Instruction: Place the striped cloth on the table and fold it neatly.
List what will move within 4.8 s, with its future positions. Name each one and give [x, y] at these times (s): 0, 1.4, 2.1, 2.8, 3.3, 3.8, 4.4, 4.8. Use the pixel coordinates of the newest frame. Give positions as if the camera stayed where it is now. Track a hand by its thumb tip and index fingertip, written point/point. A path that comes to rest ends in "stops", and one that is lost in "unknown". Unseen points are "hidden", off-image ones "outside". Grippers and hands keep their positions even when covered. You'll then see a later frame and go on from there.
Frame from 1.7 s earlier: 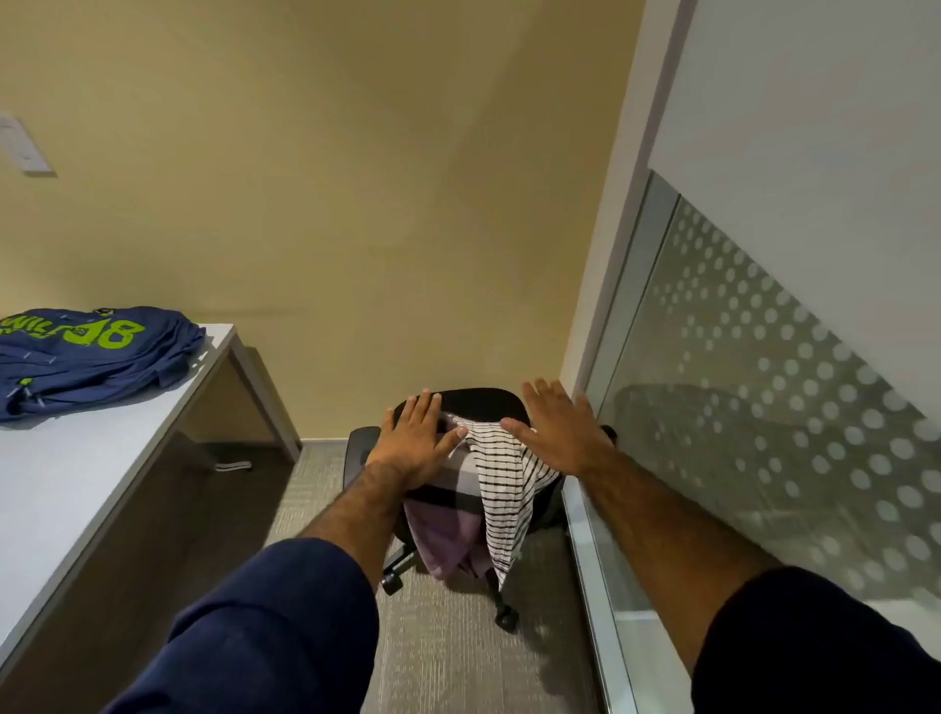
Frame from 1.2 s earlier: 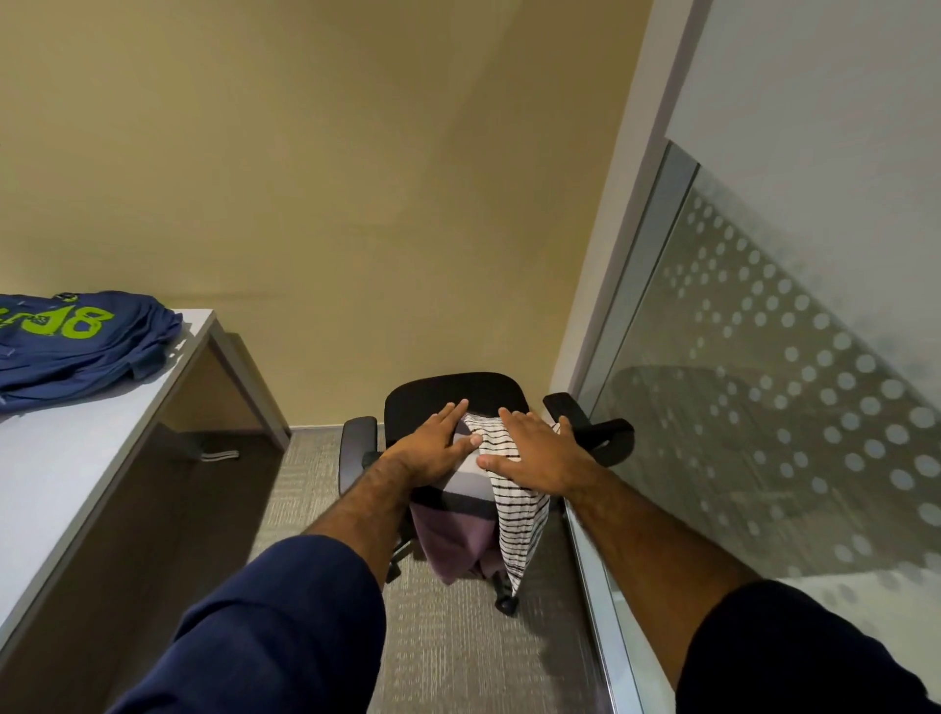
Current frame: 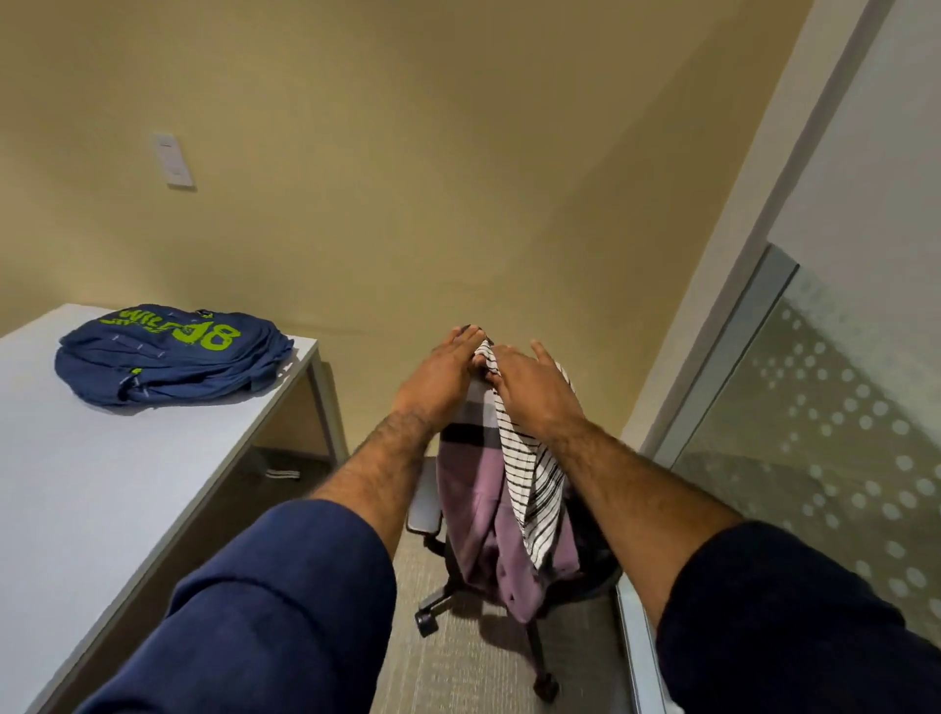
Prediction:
black and white striped cloth: [529, 456] outside outside outside outside outside outside outside
mauve and grey garment: [482, 493] outside outside outside outside outside stops
left hand: [463, 356]/[471, 328] outside outside outside outside outside outside outside
right hand: [486, 370]/[483, 342] outside outside outside outside outside outside outside

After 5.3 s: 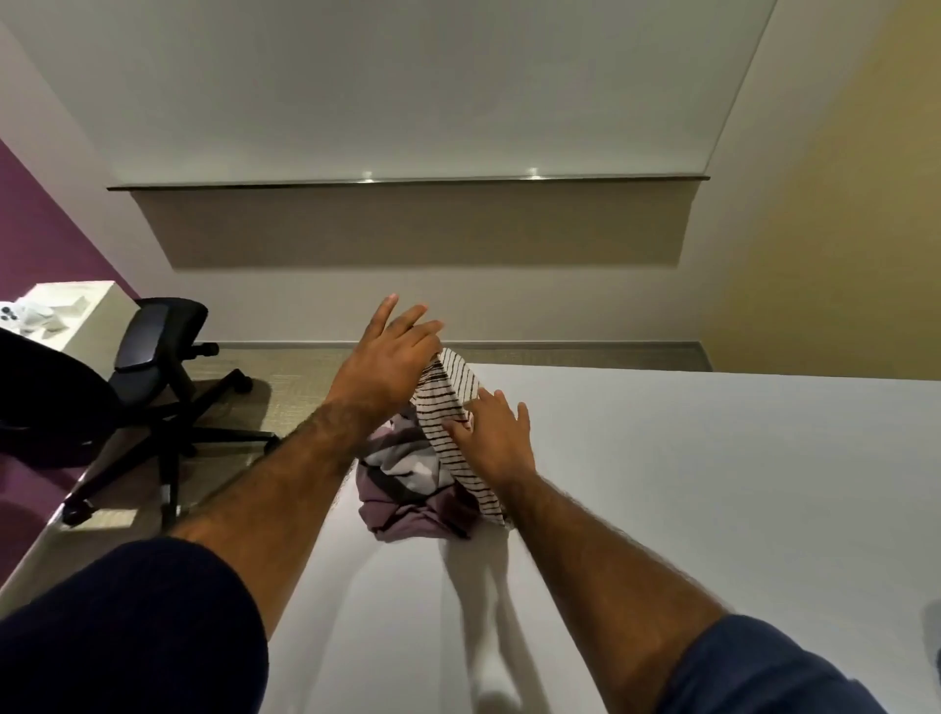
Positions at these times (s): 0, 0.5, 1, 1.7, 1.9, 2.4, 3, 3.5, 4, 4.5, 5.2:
black and white striped cloth: [453, 415] [482, 343] [733, 340] outside outside [794, 341] [794, 293] [736, 506] [685, 680] outside outside
left hand: [412, 367]/[431, 345] [386, 159]/[409, 142] [387, 32]/[420, 41] outside [925, 322]/[890, 323] [565, 209]/[564, 225] [603, 124]/[601, 117] [528, 549]/[552, 542] outside outside outside
right hand: [446, 418]/[462, 399] [628, 363]/[614, 364] outside outside outside outside outside outside outside outside outside

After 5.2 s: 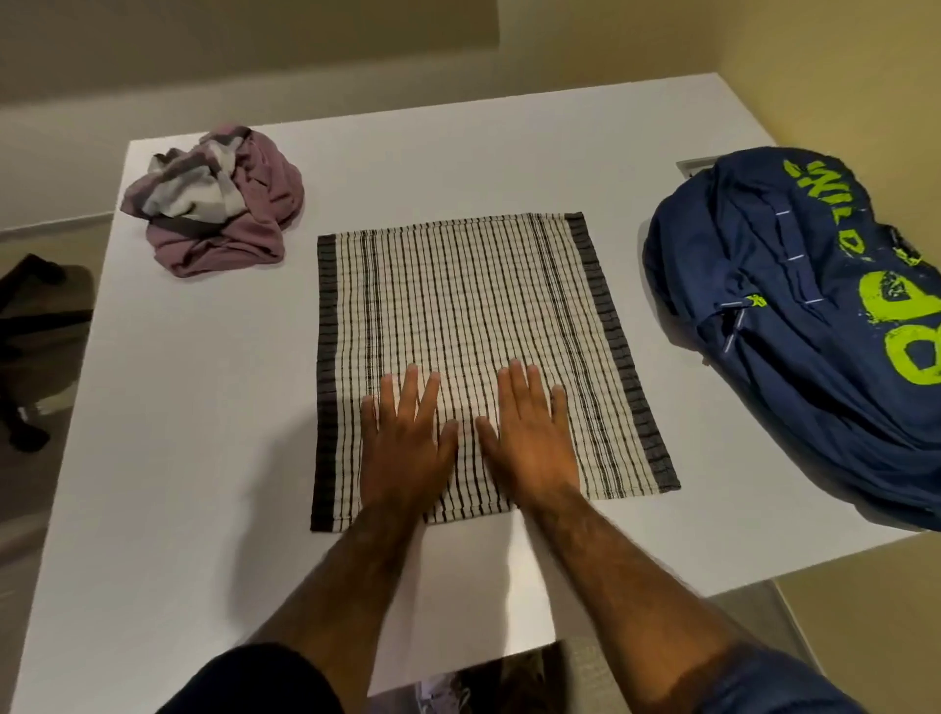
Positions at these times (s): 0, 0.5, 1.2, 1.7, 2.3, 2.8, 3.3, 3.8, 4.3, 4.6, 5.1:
black and white striped cloth: [473, 361] [473, 361] [473, 361] [473, 361] [473, 361] [473, 361] [471, 369] [474, 377] [489, 401] [494, 418] [490, 421]
left hand: [452, 418]/[430, 375] [387, 414]/[361, 373] [394, 360]/[366, 326] [469, 312]/[456, 274] [465, 270]/[453, 234] [381, 250]/[355, 228] [331, 238]/[333, 237] [305, 255]/[316, 255] [277, 384]/[314, 360] [277, 456]/[322, 431] [351, 523]/[354, 489]
right hand: [482, 413]/[511, 367] [572, 387]/[602, 350] [576, 336]/[600, 302] [501, 312]/[511, 272] [472, 263]/[484, 230] [540, 237]/[567, 208] [573, 220]/[561, 207] [611, 243]/[598, 250] [699, 361]/[670, 361] [714, 414]/[696, 412] [675, 486]/[667, 443]

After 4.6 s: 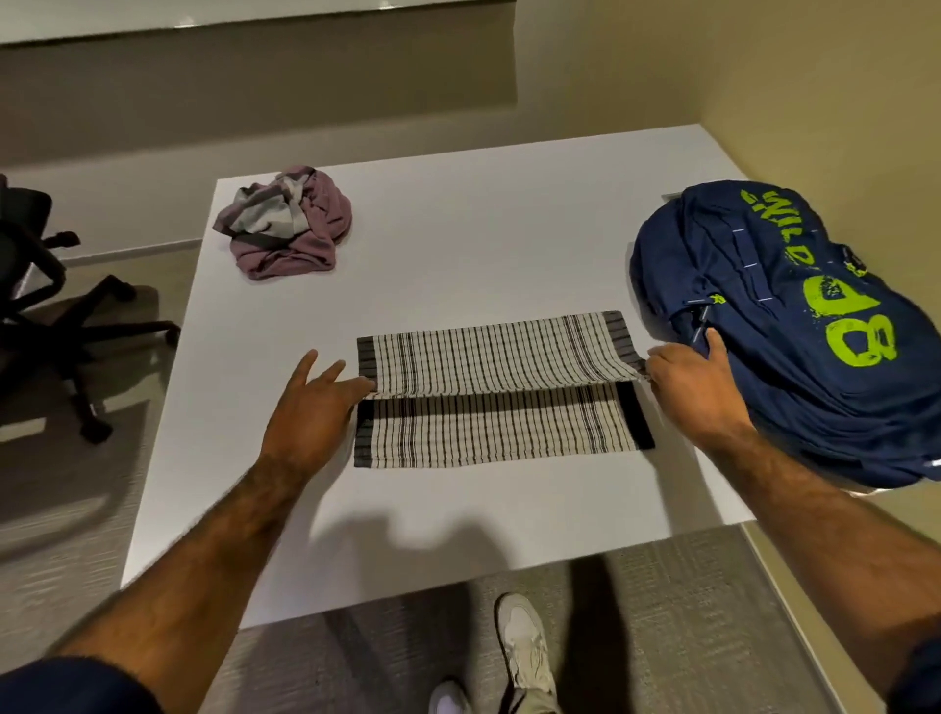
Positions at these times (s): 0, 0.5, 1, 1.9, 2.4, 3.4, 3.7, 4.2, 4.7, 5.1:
black and white striped cloth: [500, 390] [497, 396] [497, 396] [497, 396] [497, 396] [500, 397] [503, 402] [504, 425] [507, 434] [507, 434]
left hand: [330, 404]/[364, 388] [386, 448]/[386, 435] [474, 389]/[465, 355] [485, 366]/[477, 332] [406, 345]/[384, 318] [361, 339]/[371, 339] [351, 354]/[359, 354] [354, 460]/[360, 455] [417, 456]/[415, 438] [480, 433]/[477, 395]
right hand: [676, 383]/[661, 380] [648, 444]/[642, 411] [481, 401]/[492, 370] [502, 370]/[509, 334] [579, 336]/[599, 302] [618, 322]/[617, 316] [658, 353]/[657, 353] [682, 450]/[666, 425] [619, 457]/[615, 416] [489, 435]/[497, 396]

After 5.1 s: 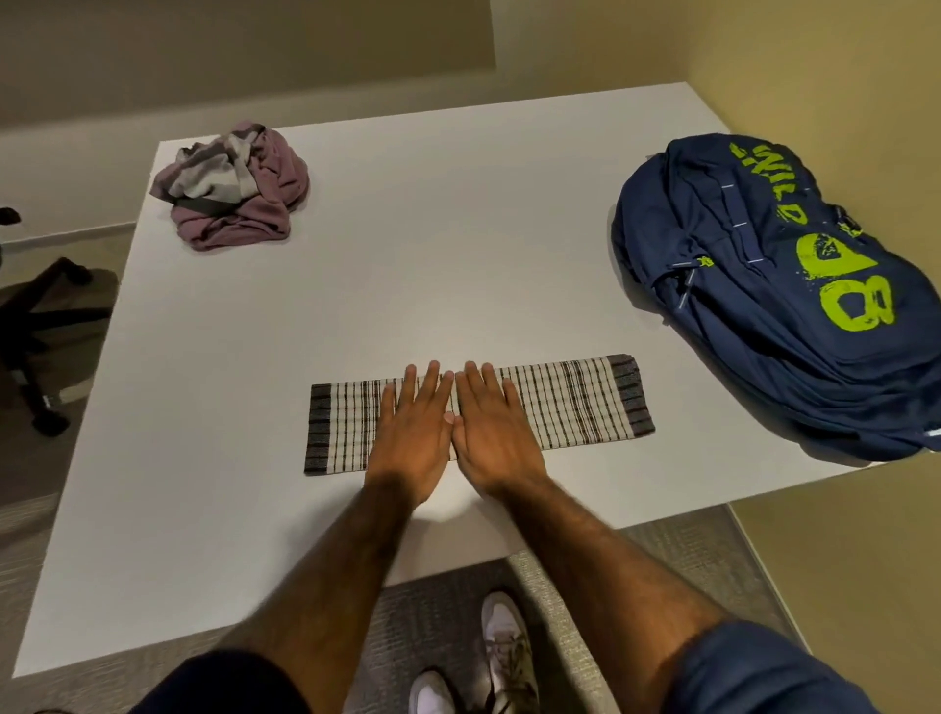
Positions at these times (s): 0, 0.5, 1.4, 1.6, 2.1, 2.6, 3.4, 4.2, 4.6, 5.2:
black and white striped cloth: [478, 414] [478, 414] [478, 414] [478, 414] [481, 411] [469, 291] [478, 359] [478, 359] [478, 359] [480, 366]
left hand: [446, 413]/[443, 371] [405, 416]/[389, 370] [438, 400]/[420, 359] [392, 400]/[375, 359] [333, 395]/[336, 386] [289, 331]/[298, 331] [445, 364]/[436, 329] [409, 376]/[377, 333] [367, 372]/[344, 333] [337, 383]/[326, 342]
right hand: [456, 414]/[465, 371] [548, 397]/[565, 352] [514, 391]/[532, 344] [548, 380]/[569, 336] [619, 366]/[603, 355] [659, 313]/[642, 300] [464, 366]/[469, 337] [561, 349]/[575, 307] [586, 338]/[596, 300] [609, 358]/[628, 349]

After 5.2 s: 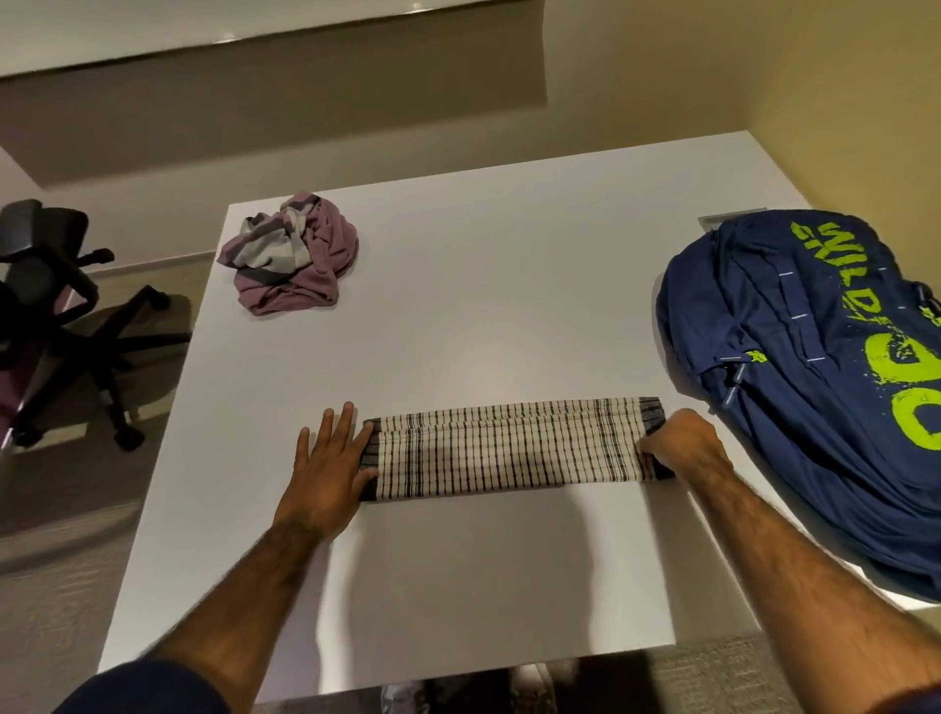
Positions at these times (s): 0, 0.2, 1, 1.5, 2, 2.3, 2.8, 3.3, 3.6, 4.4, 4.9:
black and white striped cloth: [512, 446] [514, 447] [432, 447] [432, 451] [432, 451] [432, 451] [432, 451] [432, 451] [432, 451] [387, 436] [368, 450]
left hand: [371, 462]/[363, 419] [375, 470]/[359, 424] [358, 465]/[330, 405] [338, 443]/[345, 397] [395, 444]/[391, 406] [398, 449]/[394, 407] [408, 449]/[398, 406] [381, 456]/[378, 409] [358, 473]/[355, 422] [360, 471]/[356, 418] [344, 433]/[349, 394]
right hand: [646, 448]/[668, 437] [643, 452]/[664, 447] [384, 437]/[388, 439] [377, 424]/[392, 449] [416, 445]/[437, 404] [478, 413]/[512, 380] [438, 440]/[461, 396] [450, 431]/[470, 387] [497, 427]/[513, 434] [356, 452]/[375, 440] [364, 425]/[380, 404]

